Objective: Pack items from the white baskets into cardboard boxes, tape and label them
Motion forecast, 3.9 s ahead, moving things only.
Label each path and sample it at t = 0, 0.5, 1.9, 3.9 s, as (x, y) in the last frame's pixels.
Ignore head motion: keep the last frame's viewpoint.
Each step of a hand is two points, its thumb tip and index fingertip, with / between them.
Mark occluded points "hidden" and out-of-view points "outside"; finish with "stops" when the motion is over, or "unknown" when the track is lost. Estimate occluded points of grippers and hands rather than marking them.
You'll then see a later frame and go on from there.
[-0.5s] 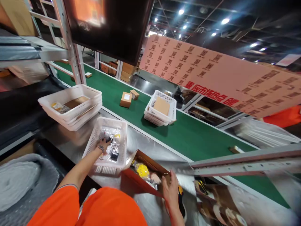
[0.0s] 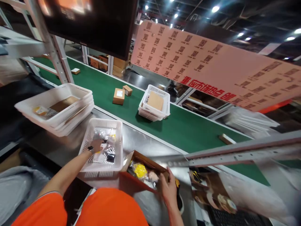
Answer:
bagged red and black item: (103, 144) (151, 176) stops
left hand: (100, 148)/(103, 145) (143, 175)/(149, 173) (100, 135)/(100, 129) (111, 146)/(110, 133)

